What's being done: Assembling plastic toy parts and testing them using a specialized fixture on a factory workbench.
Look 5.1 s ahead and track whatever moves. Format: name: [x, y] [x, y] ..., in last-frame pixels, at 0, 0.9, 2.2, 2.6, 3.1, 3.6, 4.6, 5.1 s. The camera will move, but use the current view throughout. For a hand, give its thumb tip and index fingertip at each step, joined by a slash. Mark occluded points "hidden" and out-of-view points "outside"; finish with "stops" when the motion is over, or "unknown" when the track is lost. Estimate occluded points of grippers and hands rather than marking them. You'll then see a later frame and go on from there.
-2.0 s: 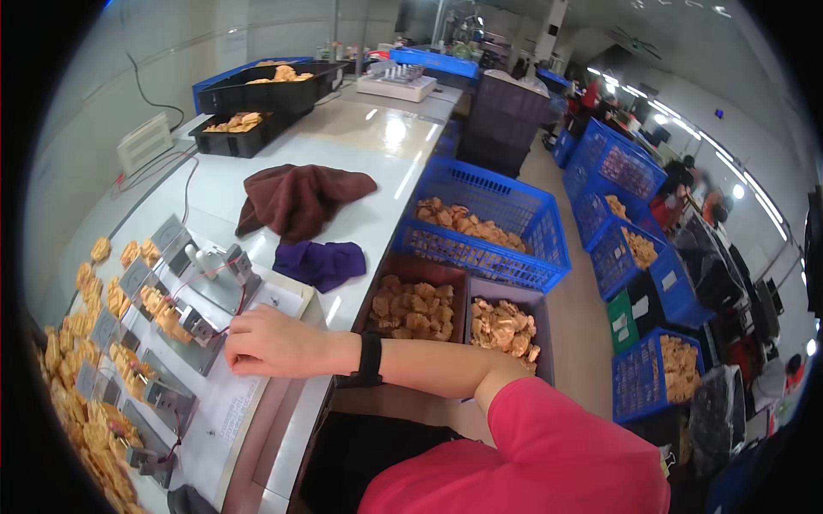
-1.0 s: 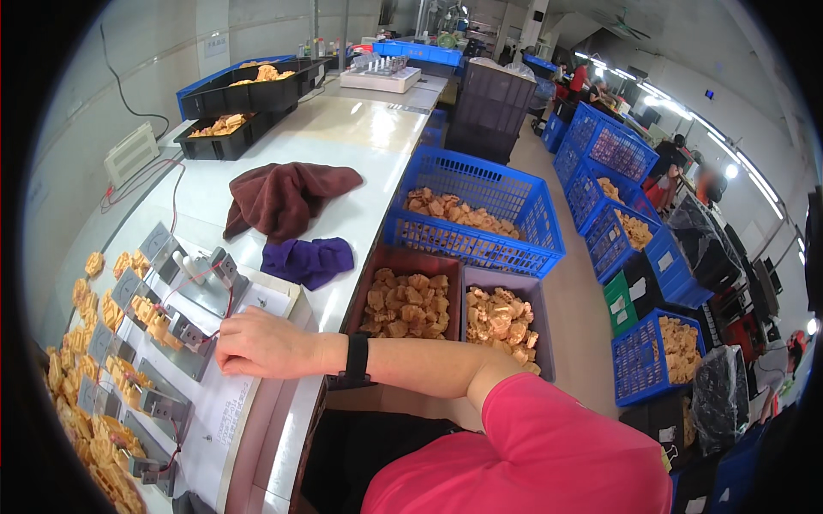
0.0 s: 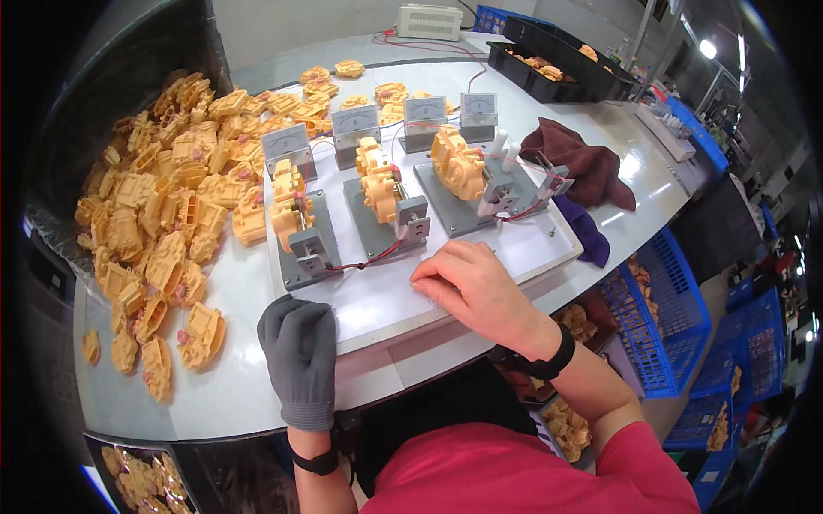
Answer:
left hand: [326, 324]/[320, 313] [312, 308]/[299, 301] stops
right hand: [423, 287]/[424, 279] [400, 278]/[406, 281] stops

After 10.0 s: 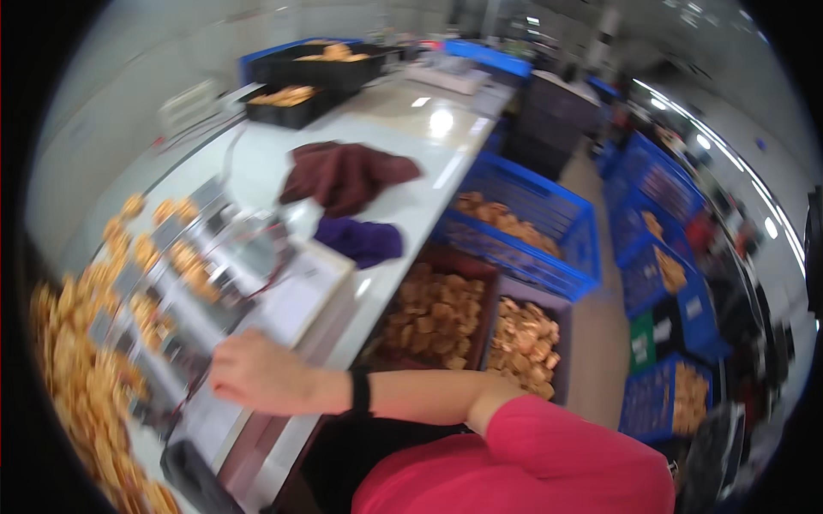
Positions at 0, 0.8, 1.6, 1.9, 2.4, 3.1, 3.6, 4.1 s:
left hand: [185, 453]/[180, 450] [189, 436]/[180, 432] [198, 439]/[191, 433] [201, 445]/[195, 440] [203, 443]/[196, 440] [198, 428]/[193, 423] [205, 445]/[195, 435] [353, 427]/[360, 407]
right hand: [220, 396]/[226, 391] [221, 383]/[228, 382] [232, 382]/[233, 376] [232, 389]/[231, 383] [233, 388]/[230, 381] [233, 369]/[232, 366] [237, 382]/[237, 377] [443, 290]/[447, 300]

